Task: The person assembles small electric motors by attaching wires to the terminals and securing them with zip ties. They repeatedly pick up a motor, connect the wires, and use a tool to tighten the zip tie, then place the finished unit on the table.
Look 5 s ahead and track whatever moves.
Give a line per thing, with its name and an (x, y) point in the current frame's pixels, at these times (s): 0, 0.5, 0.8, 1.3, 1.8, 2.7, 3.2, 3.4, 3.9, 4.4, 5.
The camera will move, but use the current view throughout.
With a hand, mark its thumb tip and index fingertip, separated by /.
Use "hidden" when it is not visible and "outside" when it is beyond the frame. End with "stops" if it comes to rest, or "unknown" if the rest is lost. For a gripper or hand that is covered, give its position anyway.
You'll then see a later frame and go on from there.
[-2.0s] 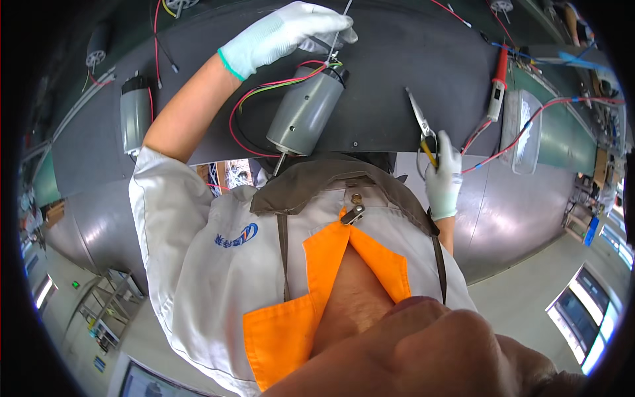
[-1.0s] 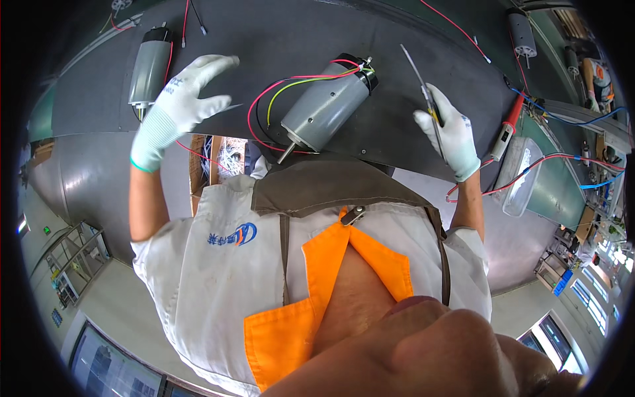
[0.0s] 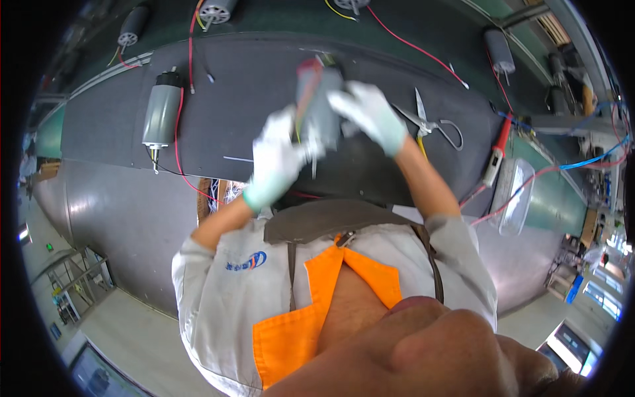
grey motor with wires: (319, 104) outside stops
grey motor with wires: (352, 3) (352, 3) (352, 3) (352, 3) (352, 3) (352, 3) (352, 3) (352, 3) (352, 3) (352, 3) outside
red and grey test probe: (499, 149) (499, 149) (499, 149) (499, 149) (499, 149) (461, 84) (339, 35) (398, 55) (482, 139) stops
blue cable with black clip: (496, 110) (496, 110) (439, 97) (356, 93) (346, 83) (304, 74) (311, 72) (313, 71) (321, 73) (500, 112) (500, 112)
left hand: (321, 149)/(294, 108) (269, 75)/(275, 66) (300, 75)/(324, 78) (312, 61)/(330, 62) (314, 55)/(329, 58) (275, 52)/(290, 48) (277, 52)/(297, 44) (278, 51)/(299, 48) (314, 41)/(331, 51) (279, 160)/(275, 133) (210, 205)/(208, 190)
right hand: (329, 102)/(340, 104) (511, 136)/(519, 139) (473, 108)/(467, 104) (364, 96)/(349, 61) (350, 80)/(339, 49) (468, 109)/(472, 98) (360, 50)/(357, 42) (417, 77)/(420, 70) (350, 91)/(335, 68) (308, 21)/outside outside

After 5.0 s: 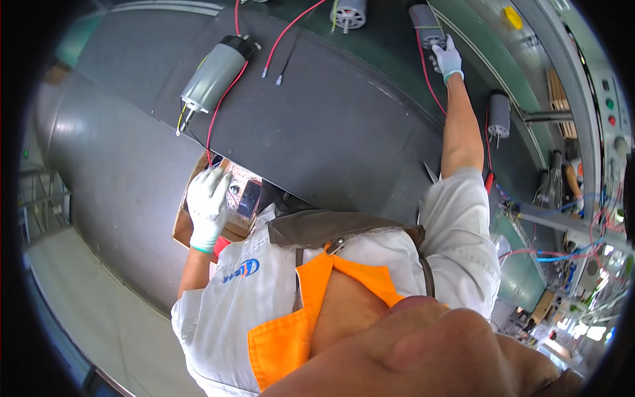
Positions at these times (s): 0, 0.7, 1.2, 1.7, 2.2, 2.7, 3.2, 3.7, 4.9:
grey motor with wires: (427, 25) (364, 166) (326, 174) (333, 164) (343, 173) (351, 179) stops
scissors with yellow handle: (431, 173) (431, 173) (431, 173) (434, 190) (454, 227) stops
white zip tie: hidden hidden hidden hidden hidden hidden hidden (490, 256) (360, 153)
left hand: (221, 190)/(227, 175) (362, 139)/(377, 117) (288, 117)/(299, 137) (332, 114)/(307, 136) (358, 130)/(333, 144) (364, 155)/(335, 149) (369, 154)/(336, 148) (370, 157)/(331, 151) (370, 135)/(349, 148)
right hand: (433, 45)/(443, 35) (402, 204)/(397, 168) (315, 169)/(326, 162) (404, 178)/(423, 162) (504, 259)/(506, 258) (503, 249)/(507, 248) (515, 263)/(517, 261) (515, 249)/(523, 243) (366, 178)/(375, 174)

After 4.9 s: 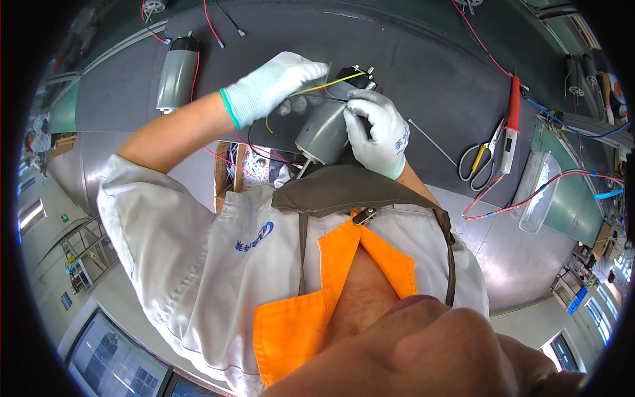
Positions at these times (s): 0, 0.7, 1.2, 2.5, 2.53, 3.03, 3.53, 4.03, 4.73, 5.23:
grey motor with wires: (330, 121) (339, 123) (348, 128) (352, 140) (354, 139) (354, 133) (354, 133) (354, 133) outside outside
scissors with yellow handle: (487, 150) (487, 150) (487, 150) (487, 150) (487, 150) (476, 178) (431, 130) (462, 136) (480, 133) (480, 133)
blue cable with black clip: (527, 98) (527, 98) (527, 98) (527, 98) (527, 98) (527, 98) (527, 98) (527, 98) (527, 98) (547, 119)
white zip tie: (328, 87) (364, 70) (373, 76) (404, 88) (417, 95) (419, 67) (400, 66) (301, 98) hidden hidden
left hand: (332, 65)/(323, 86) (351, 74)/(352, 72) (365, 81)/(368, 68) (371, 116)/(374, 104) (373, 117)/(376, 103) (414, 85)/(408, 95) (406, 46)/(413, 62) (320, 65)/(340, 69) outside (330, 51)/(350, 52)
right hand: (348, 112)/(353, 105) (376, 71)/(374, 48) (387, 74)/(381, 64) (420, 61)/(407, 58) (439, 76)/(434, 72) (464, 205)/(484, 185) (422, 155)/(432, 122) (443, 144)/(462, 118) (374, 17)/(373, 9) (557, 123)/(556, 116)

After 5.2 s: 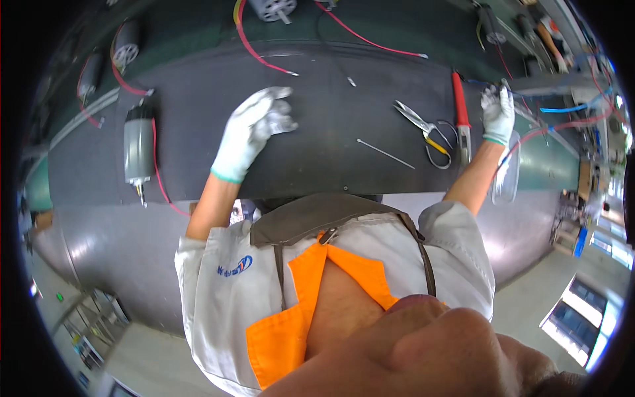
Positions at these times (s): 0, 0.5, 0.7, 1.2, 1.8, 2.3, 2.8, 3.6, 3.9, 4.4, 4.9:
grey motor with wires: outside outside outside outside outside outside outside outside outside outside (270, 94)
red and grey test probe: (461, 119) (461, 119) (461, 119) (461, 119) (461, 119) (461, 114) (321, 31) (470, 105) stops
blue cable with black clip: (490, 89) (343, 102) (327, 87) (321, 75) (317, 73) (289, 65) (268, 80) (289, 77) (451, 68) stops
left hand: (267, 96)/(285, 91) (297, 62)/(314, 61) (300, 55)/(320, 56) (301, 47)/(328, 55) (299, 49)/(323, 56) (253, 49)/(276, 47) (244, 64)/(265, 55) (270, 50)/(291, 58) (165, 84)/(156, 79) (223, 58)/(217, 53) (262, 82)/(268, 88)
right hand: (500, 90)/(498, 83) (350, 105)/(336, 77) (342, 90)/(333, 54) (341, 78)/(329, 45) (329, 73)/(324, 41) (460, 137)/(472, 125) (354, 45)/(346, 31) (345, 100)/(334, 70) (367, 56)/(363, 50) outside (301, 135)/(299, 84)

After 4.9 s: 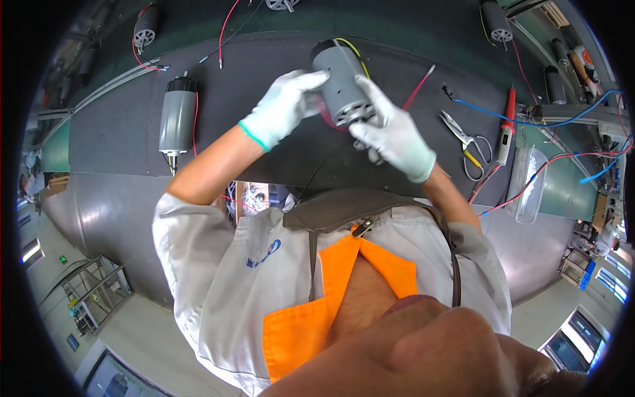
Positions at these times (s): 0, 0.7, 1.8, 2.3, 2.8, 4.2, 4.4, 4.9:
grey motor with wires: (342, 82) (323, 96) (362, 149) (357, 144) (364, 144) (369, 160) (361, 161) (364, 156)
white zip tie: (445, 155) (445, 155) (390, 153) (355, 118) (385, 95) (415, 94) (410, 136) (422, 91)
left hand: (323, 70)/(325, 77) (303, 46)/(296, 83) (364, 104)/(327, 128) (350, 93)/(341, 110) (367, 99)/(366, 101) (393, 123)/(389, 120) (377, 133)/(381, 126) (394, 119)/(400, 108)
right hand: (357, 128)/(359, 79) (261, 161)/(255, 154) (418, 128)/(406, 108) (367, 142)/(353, 133) (397, 100)/(394, 77) (426, 83)/(408, 83) (426, 113)/(411, 119) (474, 146)/(481, 134)

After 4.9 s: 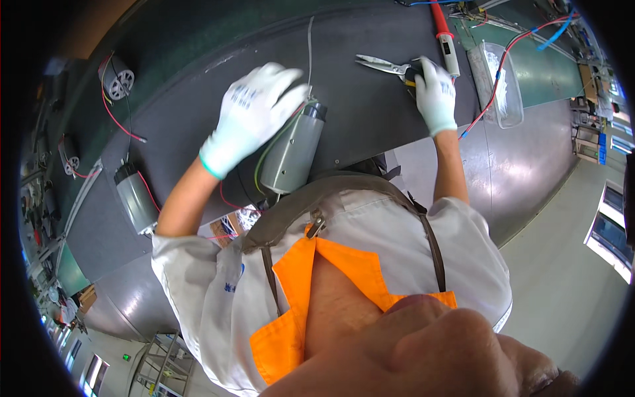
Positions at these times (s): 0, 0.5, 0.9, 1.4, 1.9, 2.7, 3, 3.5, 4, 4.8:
scissors with yellow handle: (404, 70) (391, 97) (347, 110) (380, 92) stops
red and grey test probe: (444, 36) (444, 36) (444, 36) (444, 36) (444, 36) (444, 36) (444, 36) (444, 36) (438, 26) (368, 12)
blue cable with black clip: (405, 3) (405, 3) (405, 3) (405, 3) (405, 3) (311, 74) (290, 73) (277, 66) (244, 79) (258, 77)
white zip tie: (310, 55) (287, 65) (290, 68) hidden hidden hidden hidden hidden hidden hidden
left hand: (297, 99)/(298, 85) (275, 50)/(297, 53) (268, 46)/(289, 51) (237, 174)/(228, 137) (190, 53)/(193, 49) (256, 59)/(271, 55) (254, 57)/(269, 53) (252, 57)/(269, 55) (211, 67)/(227, 56) (226, 64)/(240, 57)
right hand: (412, 73)/(413, 56) (393, 128)/(392, 94) (352, 134)/(346, 90) (339, 125)/(336, 132) (328, 11)/(323, 2) (314, 80)/(294, 50) (295, 79)/(274, 46) (280, 71)/(269, 38) (437, 41)/(449, 28) (388, 28)/(385, 9)

